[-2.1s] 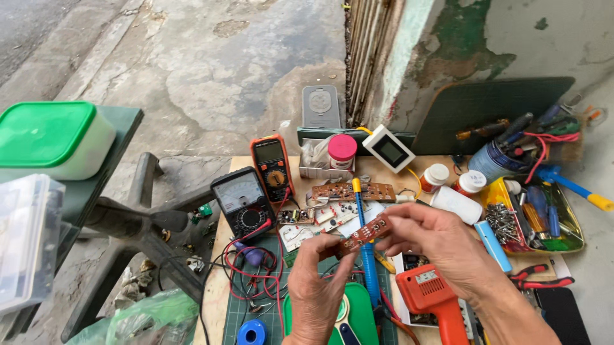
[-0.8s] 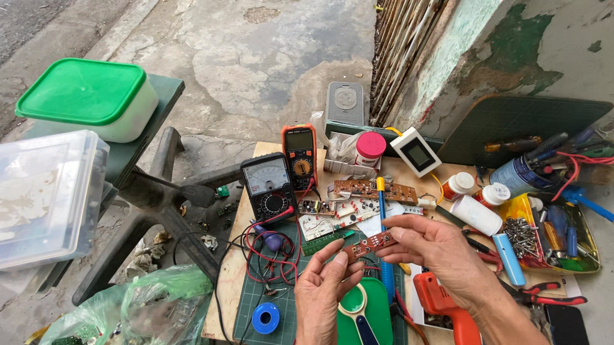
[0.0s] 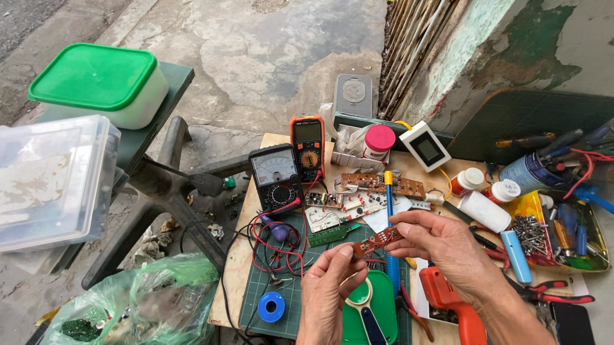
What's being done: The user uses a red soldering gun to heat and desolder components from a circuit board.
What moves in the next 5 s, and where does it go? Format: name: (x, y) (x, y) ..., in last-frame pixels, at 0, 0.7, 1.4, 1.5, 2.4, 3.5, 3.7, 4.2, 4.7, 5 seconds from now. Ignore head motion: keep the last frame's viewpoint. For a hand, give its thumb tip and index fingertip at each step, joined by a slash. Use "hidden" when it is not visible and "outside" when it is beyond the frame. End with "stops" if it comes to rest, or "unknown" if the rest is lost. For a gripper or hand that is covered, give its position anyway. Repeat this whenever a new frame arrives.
narrow brown and green circuit board: (376, 241) (374, 245) (368, 242) (368, 242) (362, 255) (376, 262) (376, 261) (366, 280) (351, 284) (300, 277)
red soldering gun: (449, 295) (449, 295) (449, 295) (449, 295) (449, 295) (449, 295) (449, 295) (449, 295) (457, 287) (475, 285)
left hand: (348, 254)/(353, 251) (347, 255)/(353, 247) (361, 258)/(353, 245) (361, 256)/(354, 248) (358, 261)/(357, 259) (374, 269)/(378, 251) (374, 269)/(376, 258) (365, 274)/(365, 269) (349, 283)/(350, 270) (284, 270)/(295, 260)
right hand: (399, 231)/(387, 226) (396, 229)/(386, 228) (395, 233)/(385, 229) (395, 234)/(383, 230) (387, 240)/(377, 236) (374, 238)/(387, 262) (373, 238)/(389, 272) (486, 295)/(497, 285) (459, 320)/(488, 300) (466, 321)/(486, 308)

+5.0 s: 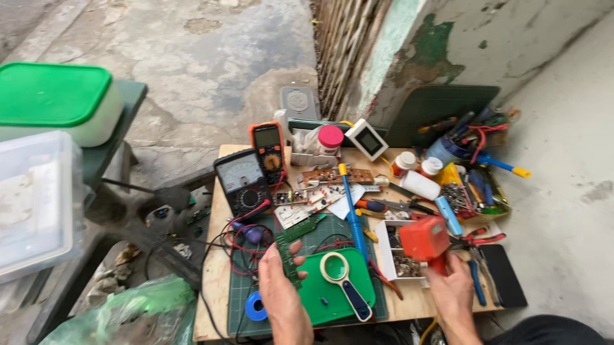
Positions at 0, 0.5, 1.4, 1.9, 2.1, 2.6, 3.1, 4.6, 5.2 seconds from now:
narrow brown and green circuit board: (288, 262) (343, 270) (373, 271) (370, 270) (372, 271) (372, 273) (358, 286) (329, 304) (331, 304)
red soldering gun: (426, 241) (470, 273) (454, 271) (456, 271) (455, 269) (454, 269) (474, 296) (407, 320) (409, 317)
left hand: (273, 258)/(280, 248) (342, 263)/(341, 255) (385, 279)/(370, 258) (379, 275)/(373, 260) (381, 277)/(379, 260) (384, 277)/(378, 260) (348, 272)/(353, 265) (320, 289)/(326, 288) (323, 289)/(329, 285)
right hand: (425, 274)/(437, 260) (447, 296)/(448, 313) (438, 298)/(442, 323) (438, 296)/(441, 316) (438, 291)/(440, 310) (437, 293)/(438, 314) (441, 298)/(429, 303) (389, 318)/(388, 341) (390, 319)/(389, 343)

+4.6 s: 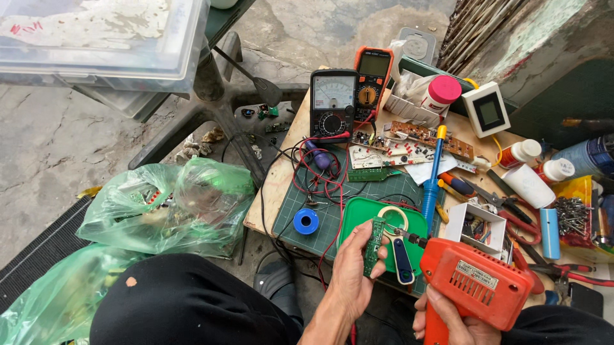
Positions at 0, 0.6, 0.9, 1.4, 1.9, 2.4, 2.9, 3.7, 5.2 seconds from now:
red soldering gun: (470, 287) (472, 287) (472, 287) (470, 288) (472, 288) (473, 289) (477, 290) stops

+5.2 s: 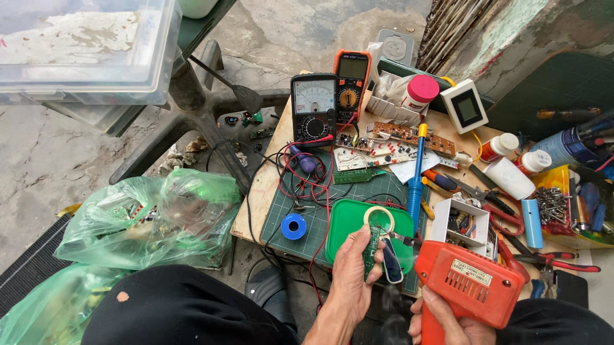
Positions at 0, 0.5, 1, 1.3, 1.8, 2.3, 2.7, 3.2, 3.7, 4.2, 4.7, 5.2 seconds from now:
narrow brown and green circuit board: (370, 253) (371, 252) (372, 251) (375, 244) (368, 237) (367, 239) (367, 240) (374, 245) (373, 249) stops
red soldering gun: (464, 287) (461, 288) (469, 288) (475, 288) (478, 287) (476, 287) (476, 288) (474, 287) (472, 287) (466, 287) stops
left hand: (366, 230)/(370, 239) (368, 230)/(370, 238) (368, 230)/(372, 237) (375, 231)/(377, 232) (382, 234)/(373, 225) (380, 234)/(377, 221) (383, 235)/(382, 226) (372, 230)/(377, 226) (368, 230)/(376, 233) (362, 231)/(368, 238) (365, 233)/(371, 236) (368, 232)/(373, 235)
right hand: (427, 290)/(417, 304) (426, 292)/(415, 304) (432, 291)/(416, 309) (438, 291)/(423, 297) (438, 288)/(425, 295) (437, 291)/(420, 300) (437, 292)/(419, 301) (434, 289)/(418, 298) (433, 289)/(417, 306) (430, 292)/(413, 310) stops

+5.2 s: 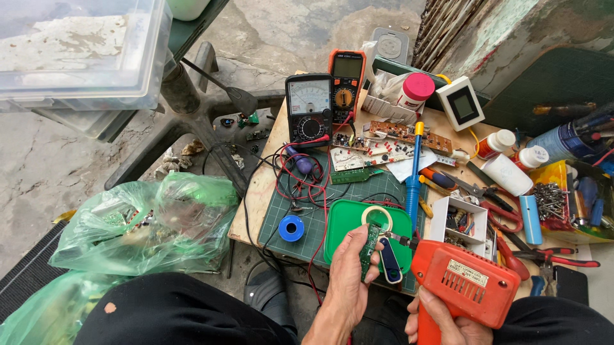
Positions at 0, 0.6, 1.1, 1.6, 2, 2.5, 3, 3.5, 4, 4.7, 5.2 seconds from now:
narrow brown and green circuit board: (369, 251) (369, 252) (370, 251) (368, 250) (370, 250) (372, 252) (372, 251) (368, 249) (364, 247) (353, 240) (361, 229)
red soldering gun: (460, 287) (462, 286) (465, 287) (463, 287) (465, 288) (465, 289) (466, 289) (477, 291) (476, 290) (471, 292) (519, 277)
left hand: (365, 232)/(370, 236) (366, 233)/(369, 238) (365, 232)/(370, 238) (364, 231)/(367, 238) (366, 232)/(369, 239) (368, 231)/(373, 239) (369, 232)/(373, 239) (363, 229)/(369, 237) (360, 232)/(371, 227) (352, 233)/(348, 224) (366, 223)/(351, 215)
right hand: (424, 291)/(411, 308) (424, 289)/(410, 310) (430, 292)/(413, 311) (424, 291)/(411, 312) (427, 291)/(414, 304) (428, 291)/(411, 312) (428, 296)/(508, 257) (437, 294)/(419, 304) (436, 289)/(419, 297) (436, 292)/(421, 294) (481, 277)/(460, 288)

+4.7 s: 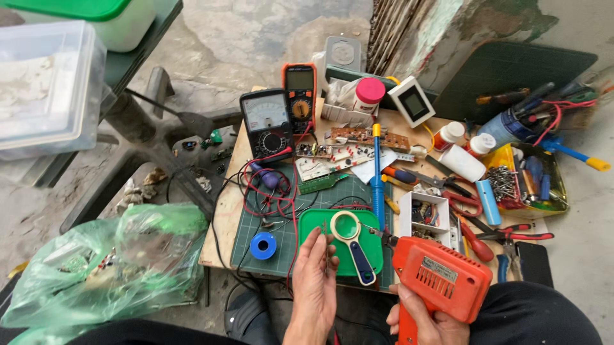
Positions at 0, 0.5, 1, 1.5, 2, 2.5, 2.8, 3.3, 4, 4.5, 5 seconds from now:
narrow brown and green circuit board: (324, 249) (330, 237) (356, 244) (357, 239) (354, 236) (357, 233) (359, 231) (366, 231) (348, 185) (352, 177) (338, 169)
red soldering gun: (436, 284) (479, 262) (507, 272) (483, 266) (486, 266) (480, 262) (480, 260) (498, 250) (423, 147) (414, 146) (421, 148)
left hand: (322, 242)/(318, 233) (334, 230)/(320, 224) (350, 236)/(339, 229) (349, 237)/(336, 232) (342, 237)/(333, 235) (345, 235)/(334, 233) (347, 235)/(338, 232) (351, 237)/(340, 228) (343, 204)/(314, 170) (361, 188)/(352, 162) (340, 175)/(342, 157)
right hand: (404, 289)/(392, 293) (445, 267)/(428, 281) (476, 283)/(469, 318) (458, 280)/(456, 309) (459, 277)/(456, 311) (455, 275)/(448, 298) (452, 273)/(448, 299) (452, 254)/(446, 257) (385, 173)/(385, 174) (378, 165)/(377, 168) (381, 164)/(374, 173)

